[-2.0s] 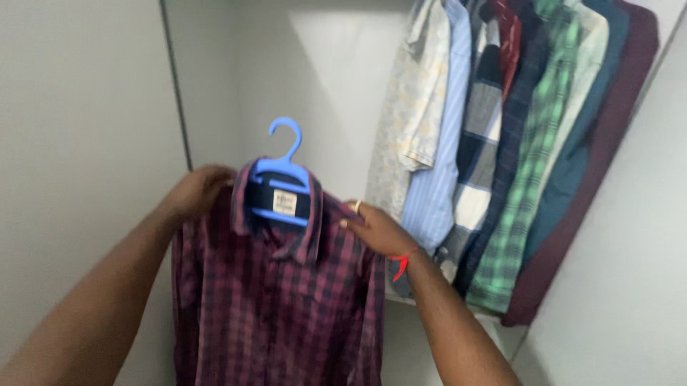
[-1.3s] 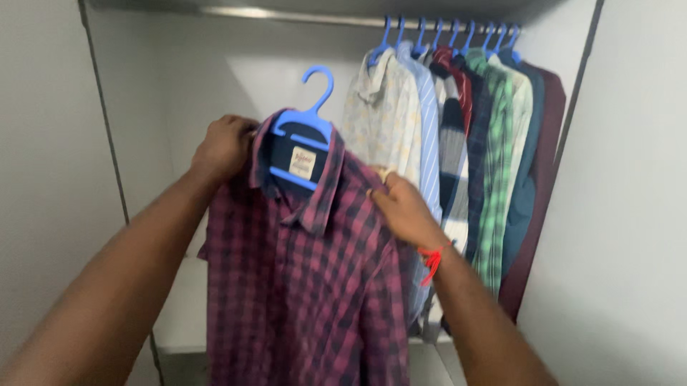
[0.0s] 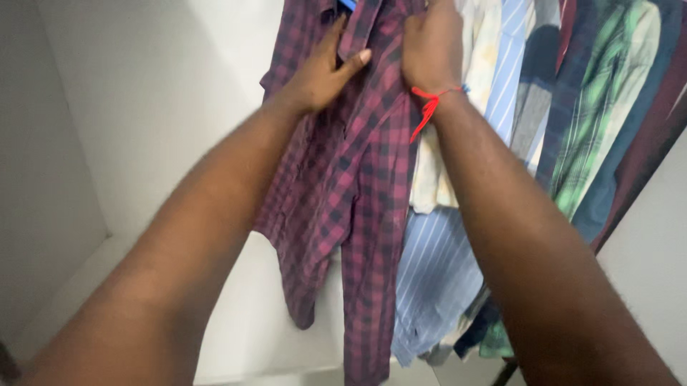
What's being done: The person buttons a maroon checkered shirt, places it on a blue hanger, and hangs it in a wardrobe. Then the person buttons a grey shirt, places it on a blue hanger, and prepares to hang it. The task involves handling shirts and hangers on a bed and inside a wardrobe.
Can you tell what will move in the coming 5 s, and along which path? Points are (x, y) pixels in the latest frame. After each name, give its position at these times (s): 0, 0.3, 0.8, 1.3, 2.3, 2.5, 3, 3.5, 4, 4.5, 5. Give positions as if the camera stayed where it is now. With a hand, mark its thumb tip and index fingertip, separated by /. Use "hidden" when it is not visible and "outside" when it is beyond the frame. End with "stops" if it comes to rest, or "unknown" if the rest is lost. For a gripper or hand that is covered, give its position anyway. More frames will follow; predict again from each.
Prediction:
maroon checkered shirt: (346, 161) (349, 147) (355, 143) (369, 110) (387, 96) (388, 87) (392, 75) (399, 66) (402, 64) (407, 63) (409, 67)
blue plastic hanger: (348, 5) outside outside outside outside stops
left hand: (367, 57)/(340, 16) (366, 70)/(347, 20) (373, 71)/(369, 33) (394, 58)/(408, 23) (445, 35)/(454, 16) (444, 23)/(437, 27) (435, 29)/(429, 34) (433, 24)/(434, 32) (436, 20)/(442, 21) (438, 23)/(445, 13) (432, 26)/(437, 15)
right hand: (418, 18)/(424, 11) (411, 25)/(412, 14) (421, 36)/(428, 35) (431, 42)/(436, 35) (470, 16)/(477, 23) (467, 22)/(475, 26) (463, 34)/(462, 39) (454, 24)/(459, 32) (455, 19)/(461, 22) (455, 19)/(462, 16) (452, 21)/(457, 20)

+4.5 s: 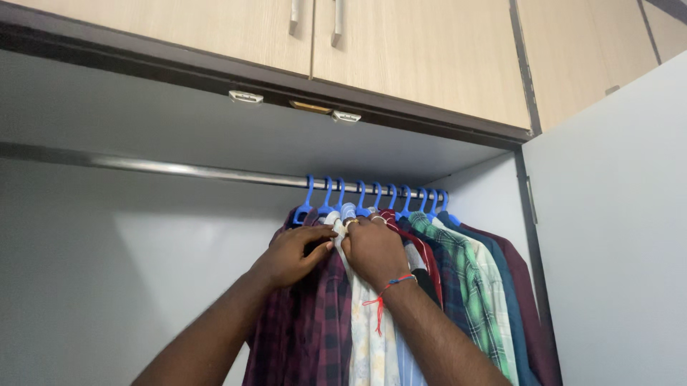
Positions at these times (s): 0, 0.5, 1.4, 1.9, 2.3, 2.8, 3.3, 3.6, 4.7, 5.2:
maroon checkered shirt: (304, 322) (302, 327) outside stops
left hand: (330, 246)/(334, 233) (325, 249)/(327, 236) (156, 314)/(167, 270) outside/(14, 269) outside unknown
right hand: (346, 237)/(352, 233) (344, 240)/(348, 237) (297, 281)/(305, 268) (169, 311)/(184, 299) outside/(31, 244) outside unknown

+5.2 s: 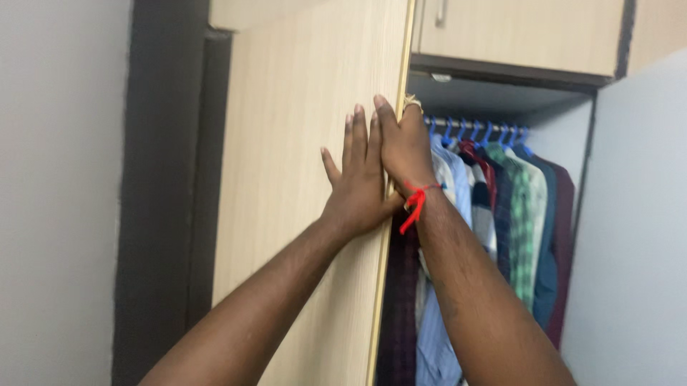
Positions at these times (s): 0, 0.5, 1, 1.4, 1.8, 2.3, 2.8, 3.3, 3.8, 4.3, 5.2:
plain light wood wardrobe door: (301, 204) (288, 229) (298, 196) (302, 188) (307, 185) (308, 182) (295, 186) (285, 170) stops
wardrobe door with black squares: (635, 231) (635, 231) (635, 231) (635, 231) (635, 231) (635, 231) (635, 231) (635, 231) (635, 231) outside outside
left hand: (414, 192)/(371, 117) (417, 177)/(384, 124) (410, 181)/(393, 132) (414, 183)/(398, 133) (412, 184)/(400, 137) (412, 182)/(401, 137) (407, 182)/(396, 140) (458, 236)/(465, 176) outside/(679, 179) outside outside
right hand: (381, 100)/(387, 110) (392, 115)/(399, 137) (396, 135)/(399, 140) (399, 133)/(399, 138) (400, 140)/(401, 137) (398, 143)/(398, 140) (394, 145)/(394, 145) (492, 183)/(503, 202) (657, 126)/(659, 103) outside outside

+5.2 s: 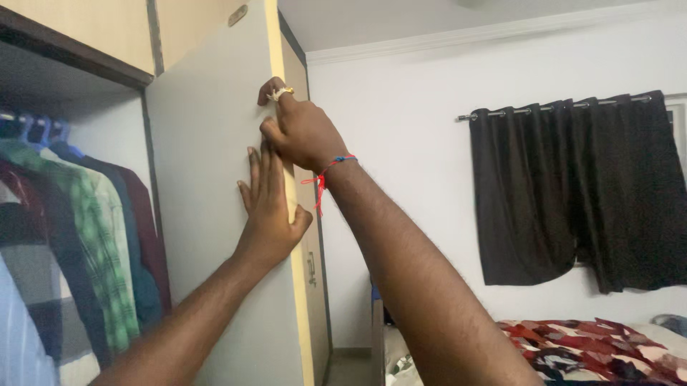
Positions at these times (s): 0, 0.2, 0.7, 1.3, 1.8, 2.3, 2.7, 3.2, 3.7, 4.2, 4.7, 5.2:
wardrobe door with black squares: (228, 220) (188, 215) (117, 265) outside outside outside outside (8, 296) (8, 296) (8, 296) hidden hidden
left hand: (300, 209)/(272, 150) (243, 220)/(201, 149) (128, 256)/(51, 175) outside outside outside outside outside (102, 279)/(51, 218) (346, 289)/(340, 231) (535, 258)/(541, 201) (662, 268)/(684, 224)
right hand: (270, 122)/(266, 99) (202, 120)/(196, 97) (44, 128)/(88, 101) outside outside outside outside outside (39, 228)/(50, 200) (334, 248)/(341, 204) (541, 213)/(544, 196) (683, 230)/outside

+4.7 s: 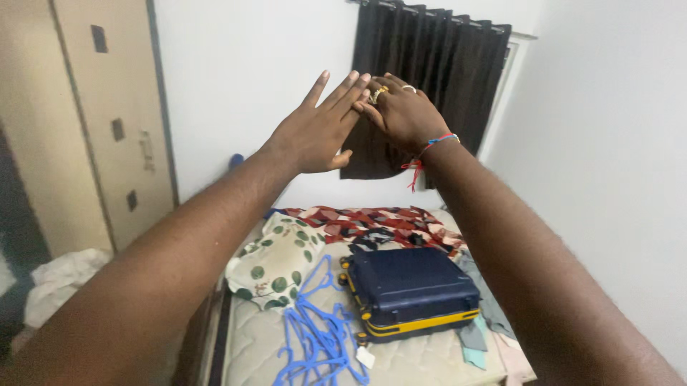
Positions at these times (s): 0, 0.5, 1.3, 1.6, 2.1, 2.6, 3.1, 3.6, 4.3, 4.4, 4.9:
left hand: (347, 154)/(362, 94) (438, 171)/(461, 136) (528, 181)/(560, 158) (545, 175)/(579, 149) (553, 180)/(570, 155) (544, 177)/(560, 159) (541, 174)/(550, 157) (547, 173)/(556, 156) (564, 198)/(561, 177) (565, 204)/(561, 184) (545, 212)/(540, 194)
right hand: (358, 107)/(368, 91) (459, 141)/(467, 148) (560, 161)/(569, 158) (589, 171)/(588, 158) (624, 180)/(608, 175) (605, 172)/(592, 167) (591, 161)/(583, 153) (564, 161)/(559, 158) (588, 190)/(573, 175) (590, 194)/(576, 175) (577, 210)/(563, 195)

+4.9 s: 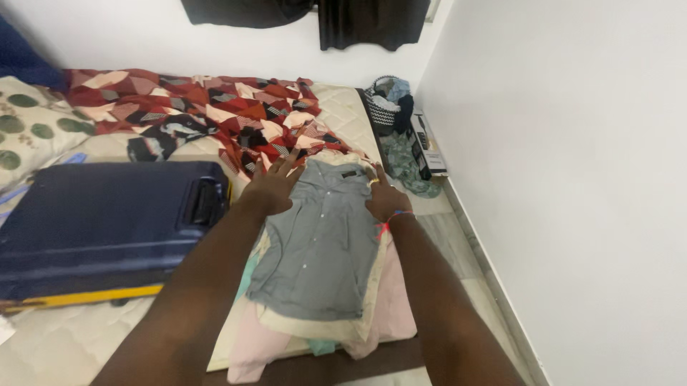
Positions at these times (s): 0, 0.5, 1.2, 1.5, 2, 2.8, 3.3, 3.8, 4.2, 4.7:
grey button-up shirt: (319, 244) (319, 244) (319, 244) (319, 244) (338, 232) (309, 210) (249, 186) (200, 190) (201, 199) (214, 223)
left hand: (287, 203)/(304, 164) (304, 175)/(310, 144) (325, 190)/(323, 166) (336, 189)/(331, 170) (307, 225)/(306, 221) (287, 168)/(279, 168) (200, 149)/(184, 143) (148, 139)/(142, 145) (52, 159)/(54, 127) (30, 179)/(27, 171)
right hand: (370, 205)/(371, 170) (377, 168)/(375, 163) (381, 178)/(382, 174) (374, 187)/(378, 176) (362, 181)/(368, 183) (321, 116)/(319, 112) (260, 55)/(261, 55) outside/(221, 3) (213, 35)/(220, 41) (215, 107)/(211, 110)

